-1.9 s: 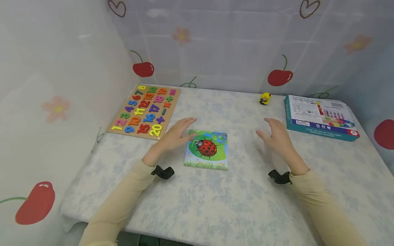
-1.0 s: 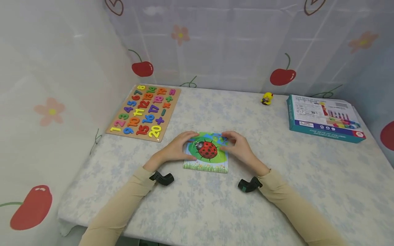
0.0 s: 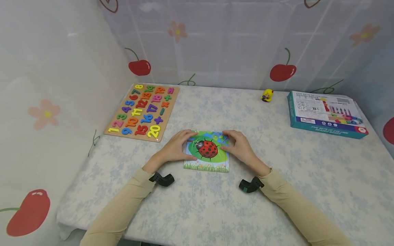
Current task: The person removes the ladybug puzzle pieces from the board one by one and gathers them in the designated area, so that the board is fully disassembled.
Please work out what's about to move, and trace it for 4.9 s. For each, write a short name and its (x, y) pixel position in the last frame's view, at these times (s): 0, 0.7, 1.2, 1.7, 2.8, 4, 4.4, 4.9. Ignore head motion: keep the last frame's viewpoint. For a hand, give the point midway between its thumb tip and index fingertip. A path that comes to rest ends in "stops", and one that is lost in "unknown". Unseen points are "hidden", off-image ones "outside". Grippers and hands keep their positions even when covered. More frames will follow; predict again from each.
blue and green corner puzzle piece: (220, 139) (220, 139) (221, 139) (261, 133) (280, 139) stops
right hand: (223, 140) (222, 137) (225, 134) (266, 129) (283, 132) (215, 139) stops

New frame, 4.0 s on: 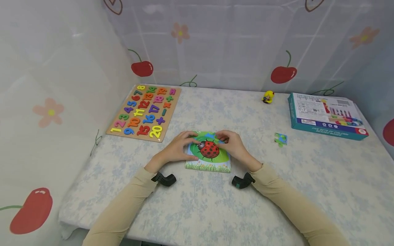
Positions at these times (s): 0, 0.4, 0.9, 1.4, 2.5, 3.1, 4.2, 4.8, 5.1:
blue, green and red edge puzzle piece: (209, 139) (209, 138) (209, 138) (210, 137) (258, 132) stops
right hand: (217, 140) (217, 138) (218, 137) (219, 135) (268, 130) (266, 129) (203, 138) (202, 132) (206, 131)

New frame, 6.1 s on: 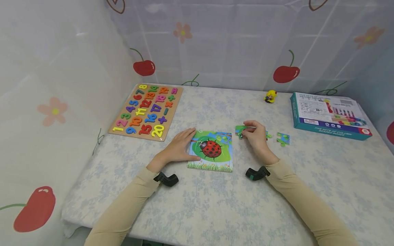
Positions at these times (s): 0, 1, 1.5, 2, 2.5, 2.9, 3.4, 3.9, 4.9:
right hand: (244, 127) (231, 145) (227, 150) (226, 150) (225, 150) (226, 147) (225, 149) (227, 145) (227, 144)

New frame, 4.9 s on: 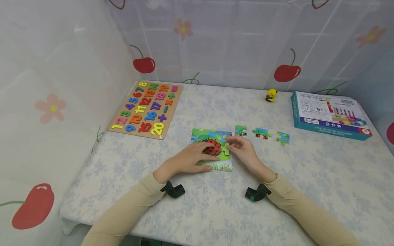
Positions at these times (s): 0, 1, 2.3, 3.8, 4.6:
red and light green edge puzzle piece: (223, 148) (275, 150) (283, 154) stops
red black-spotted puzzle piece: (211, 149) (211, 149) (211, 149) (211, 147) (257, 146)
left hand: (217, 165) (206, 155) (200, 151) unknown
right hand: (227, 143) (282, 143) (233, 145) (217, 145) (263, 143)

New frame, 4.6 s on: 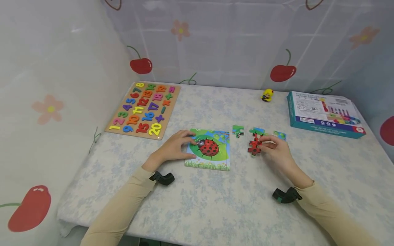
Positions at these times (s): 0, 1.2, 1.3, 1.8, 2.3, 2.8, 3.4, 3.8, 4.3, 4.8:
green edge puzzle piece with ladybug face: (195, 148) (195, 148) (195, 148) (195, 148) (196, 147) (200, 143) (237, 145) stops
right hand: (260, 142) (245, 141) (234, 142) (201, 147) (201, 145) (209, 139) (243, 139) (242, 143) (240, 143) (223, 159)

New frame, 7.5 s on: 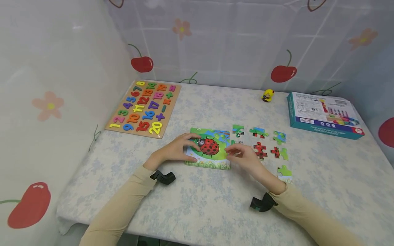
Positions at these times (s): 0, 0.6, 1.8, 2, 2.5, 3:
edge puzzle piece with leaf and grass: (207, 161) (207, 160) (260, 168) stops
left hand: (200, 157) (200, 158) (201, 157) (200, 157) (198, 143) (196, 141)
right hand: (227, 154) (210, 159) (267, 163) (268, 163) (238, 154) (198, 156)

